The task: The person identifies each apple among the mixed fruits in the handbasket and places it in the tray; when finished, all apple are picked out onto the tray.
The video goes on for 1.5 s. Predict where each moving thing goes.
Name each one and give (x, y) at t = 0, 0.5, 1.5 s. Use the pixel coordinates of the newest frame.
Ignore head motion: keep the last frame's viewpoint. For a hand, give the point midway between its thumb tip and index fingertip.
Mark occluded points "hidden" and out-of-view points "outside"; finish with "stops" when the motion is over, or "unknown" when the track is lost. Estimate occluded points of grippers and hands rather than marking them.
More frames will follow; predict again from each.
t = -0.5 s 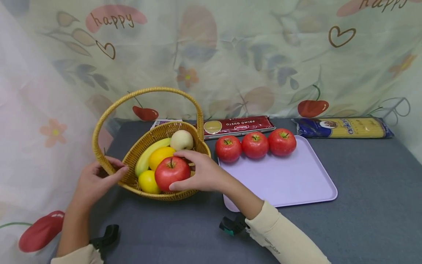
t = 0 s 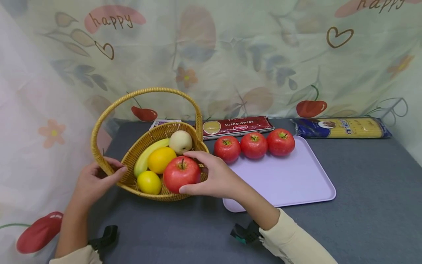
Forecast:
red apple with brown stem: (181, 175) (190, 178) (227, 174)
right hand: (184, 170) (191, 174) (225, 172)

